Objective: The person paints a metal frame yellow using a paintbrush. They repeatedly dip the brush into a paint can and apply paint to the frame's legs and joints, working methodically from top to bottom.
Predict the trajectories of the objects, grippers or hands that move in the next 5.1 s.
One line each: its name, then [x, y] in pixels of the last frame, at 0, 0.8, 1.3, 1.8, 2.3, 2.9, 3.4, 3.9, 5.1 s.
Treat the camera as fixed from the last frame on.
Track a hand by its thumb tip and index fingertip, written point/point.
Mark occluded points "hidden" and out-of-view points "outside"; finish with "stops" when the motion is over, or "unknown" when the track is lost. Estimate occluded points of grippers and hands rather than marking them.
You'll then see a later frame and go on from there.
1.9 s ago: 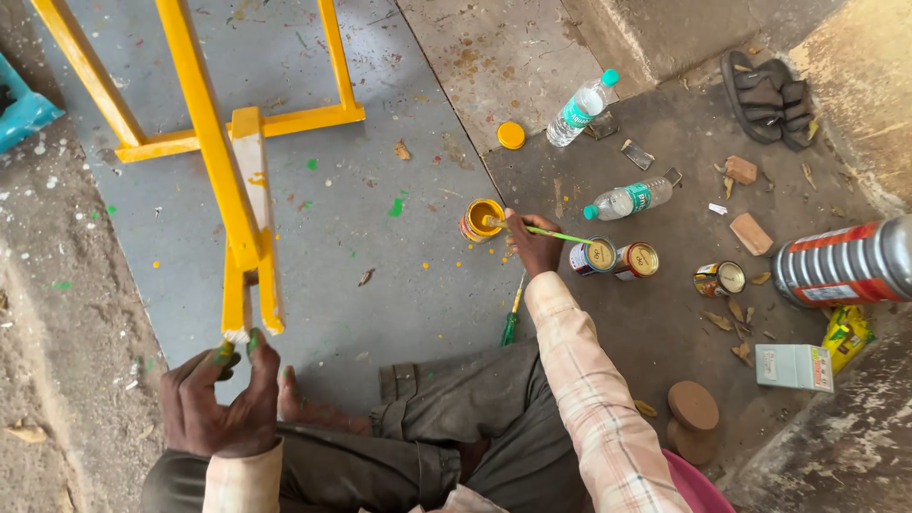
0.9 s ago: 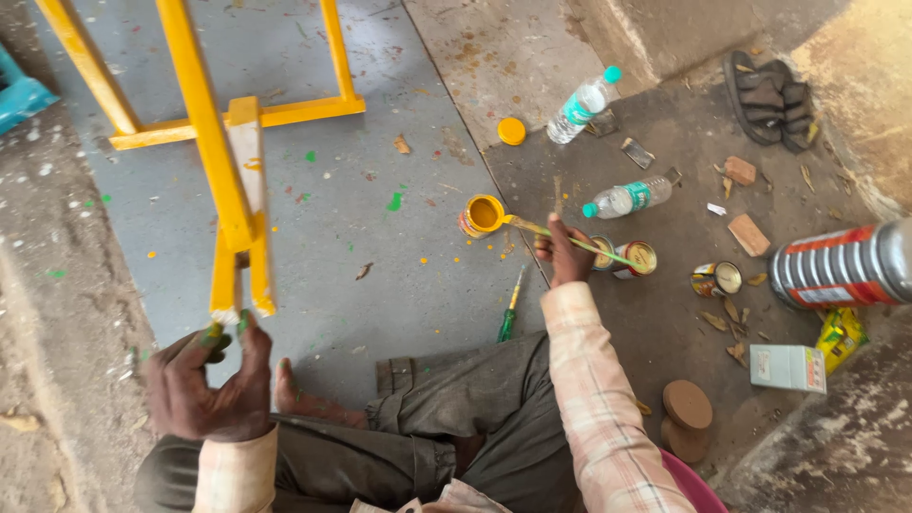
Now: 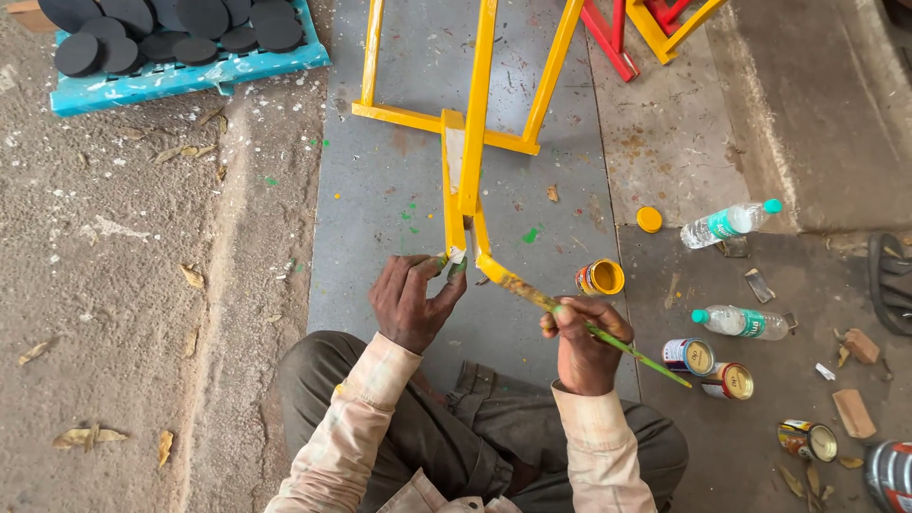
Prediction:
yellow painted frame: [475, 121] [471, 124] [473, 124] [473, 125] [463, 118] [455, 117] [453, 114] [455, 113] [463, 149]
green-handled paintbrush: [584, 325] [584, 334] [591, 329] [590, 316] [609, 305] [632, 293] [610, 274] [620, 270] [603, 291]
left hand: [456, 265]/[435, 267] [458, 268]/[434, 269] [455, 270]/[432, 271] [455, 272]/[432, 273] [461, 275]/[433, 271] [458, 272]/[432, 271] [461, 272]/[433, 269] [459, 273]/[432, 271] [446, 308]/[419, 309]
right hand: [567, 314]/[568, 305] [563, 319]/[567, 312] [574, 318]/[573, 311] [580, 306]/[578, 302] [562, 286]/[566, 279] [556, 279]/[565, 268] [534, 275]/[541, 262] [541, 267]/[549, 256] [537, 299]/[538, 287]

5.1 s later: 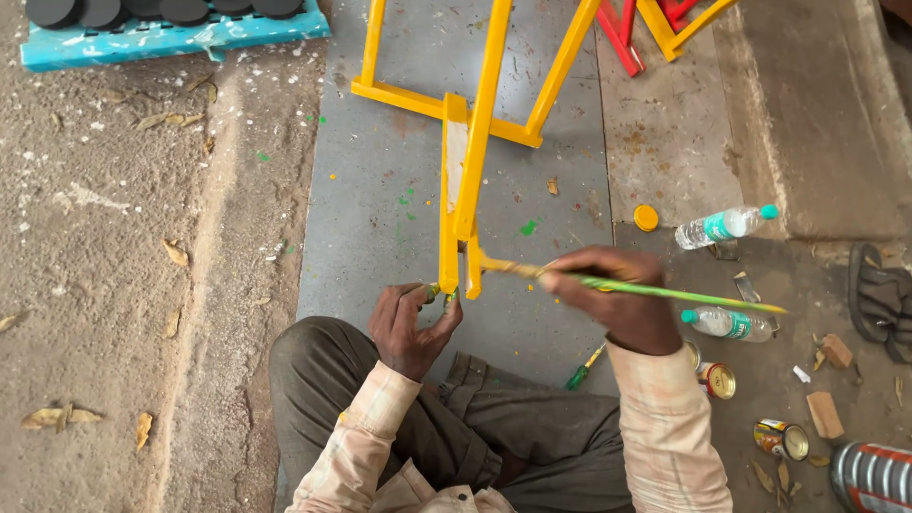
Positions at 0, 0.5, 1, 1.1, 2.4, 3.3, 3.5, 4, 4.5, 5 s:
yellow painted frame: [480, 131] [483, 140] [484, 142] [485, 142] [475, 149] [467, 155] [463, 158] [465, 162] [465, 167] [455, 156]
green-handled paintbrush: [620, 285] [569, 272] [575, 309] [582, 317] [553, 265] [560, 279] [534, 297] [537, 282] [531, 325] [658, 337]
left hand: [452, 295]/[427, 294] [448, 302]/[426, 302] [446, 301]/[425, 300] [446, 303]/[425, 302] [437, 322]/[419, 323] [432, 331]/[413, 329] [429, 332]/[412, 330] [429, 331]/[414, 329] [431, 327]/[413, 327] [422, 335]/[402, 330]
right hand: [552, 291]/[552, 278] [555, 266]/[548, 266] [545, 301]/[540, 293] [554, 315]/[549, 308] [528, 246]/[522, 251] [531, 256]/[529, 258] [508, 282]/[503, 276] [517, 278]/[507, 274] [508, 317]/[499, 309] [634, 305]/[631, 307]

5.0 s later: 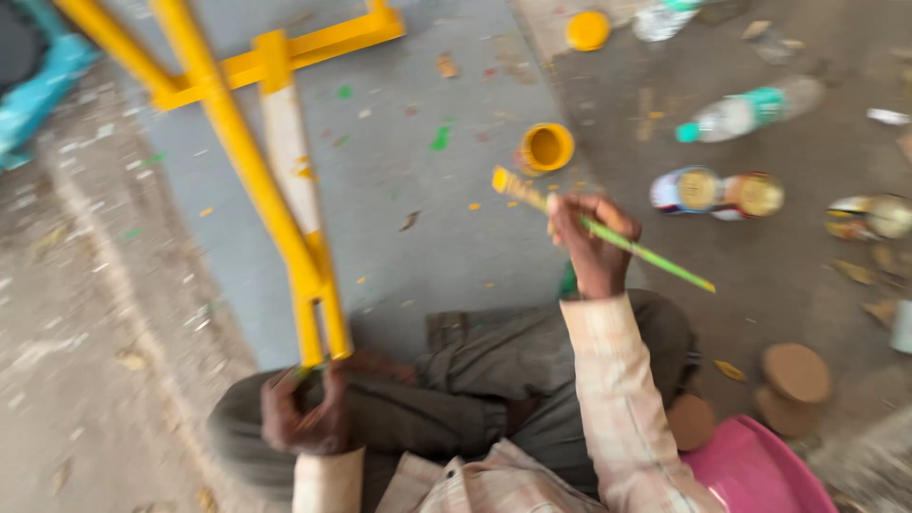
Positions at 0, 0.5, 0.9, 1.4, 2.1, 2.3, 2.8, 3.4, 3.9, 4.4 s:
yellow painted frame: [245, 150] [235, 113] [234, 108] [234, 122] [264, 178] [263, 182] [257, 190] stops
green-handled paintbrush: [598, 229] [600, 140] [622, 146] [672, 186] [450, 291] [447, 276] [439, 308] [433, 319] [440, 311] [442, 284]
left hand: [332, 359]/[304, 369] [334, 350]/[310, 362] [336, 353]/[311, 364] [335, 353]/[307, 364] [330, 359]/[309, 372] [326, 364]/[305, 377] [321, 375]/[300, 389] [320, 380]/[298, 394] stops
right hand: [552, 205]/[555, 205] [556, 117]/[566, 120] [573, 119]/[577, 129] [623, 156]/[626, 161] [441, 294]/[430, 295] [429, 282]/[421, 283] [427, 305]/[419, 305] [419, 320]/[410, 321] [422, 314]/[413, 314] [412, 283]/[405, 282]

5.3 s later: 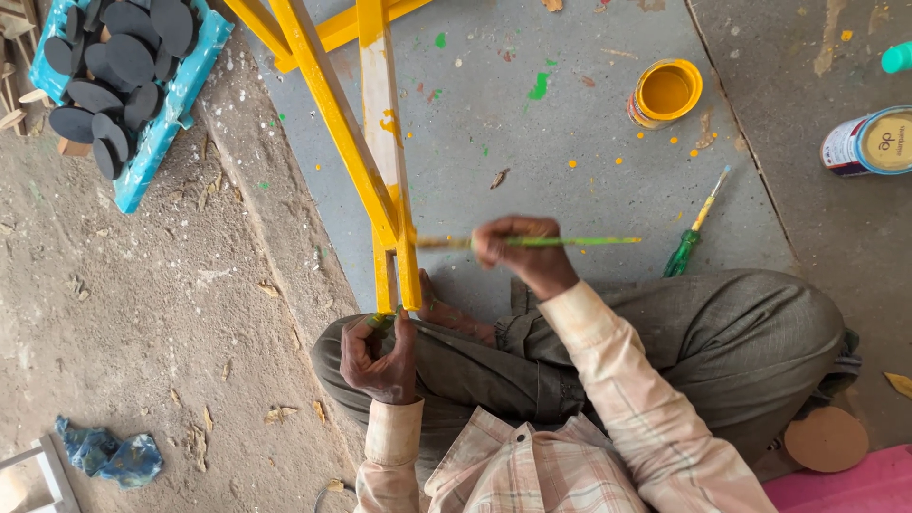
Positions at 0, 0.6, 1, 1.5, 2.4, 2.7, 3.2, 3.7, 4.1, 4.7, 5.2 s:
yellow painted frame: [343, 125] [334, 114] [332, 112] [331, 109] [340, 111] [343, 116] [328, 87] [335, 97] [321, 122] [329, 136] [329, 135]
green-handled paintbrush: [524, 242] [505, 174] [518, 225] [511, 176] [497, 179] [621, 167] [747, 75] [767, 96] [772, 107] [735, 87] [785, 93]
left hand: [400, 311]/[382, 320] [399, 311]/[381, 317] [399, 310]/[382, 315] [403, 307]/[383, 313] [407, 307]/[384, 315] [410, 311]/[384, 316] [411, 311]/[388, 314] [409, 307]/[387, 318] [399, 351]/[368, 362] [407, 360]/[374, 369] [413, 360]/[382, 367]
right hand: [484, 241]/[478, 238] [465, 162]/[462, 160] [478, 233]/[475, 235] [458, 165]/[457, 161] [435, 197]/[439, 191] [547, 167]/[549, 160] [675, 50]/[689, 49] [695, 69]/[706, 71] [708, 76]/[714, 75] [667, 61]/[688, 57] [716, 57]/[719, 69]

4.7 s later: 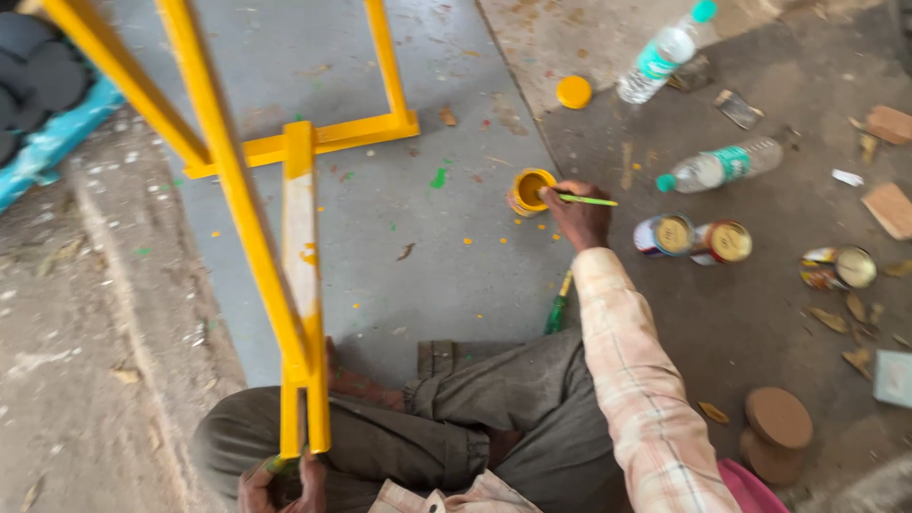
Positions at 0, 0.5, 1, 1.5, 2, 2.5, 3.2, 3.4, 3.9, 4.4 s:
yellow painted frame: [245, 207] [244, 206] [257, 228] [253, 218] [250, 226] [238, 229] [240, 228] [251, 232] [262, 234] [265, 234]
green-handled paintbrush: [576, 198] [605, 205] [636, 221] [475, 268] [409, 269] [401, 231] [397, 219] [396, 224] [384, 219] [386, 260]
left hand: [310, 435]/[273, 448] [316, 435]/[280, 447] [310, 450]/[282, 461] [304, 450]/[279, 461] [299, 446]/[274, 451] [292, 446]/[265, 447] [290, 447]/[265, 447] [293, 445]/[268, 446] stops
right hand: [532, 176]/[545, 175] [562, 177]/[565, 186] [593, 194]/[597, 202] [443, 257]/[441, 254] [367, 277]/[365, 274] [368, 227]/[364, 226] [362, 225]/[360, 226] [351, 227]/[351, 225] [344, 243]/[346, 244] [339, 296]/[341, 291]

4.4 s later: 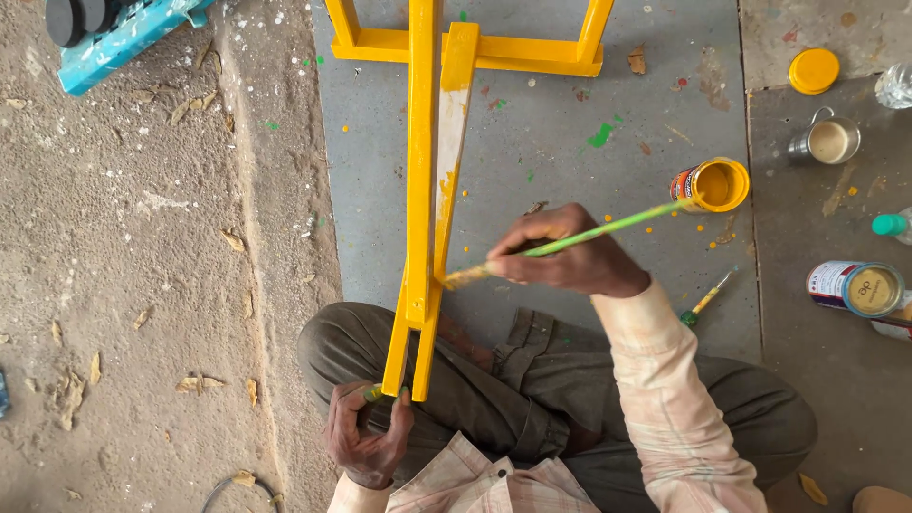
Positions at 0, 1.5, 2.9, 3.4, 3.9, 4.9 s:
yellow painted frame: [422, 160] [403, 147] hidden hidden [427, 161] [433, 158]
green-handled paintbrush: [567, 242] [574, 174] [786, 201] [835, 232] [807, 247] [536, 192]
right hand: [501, 267]/[499, 259] [530, 151]/[526, 148] [742, 159]/[737, 171] [786, 179]/[779, 194] [760, 211]/[765, 223] [492, 204]/[493, 209]

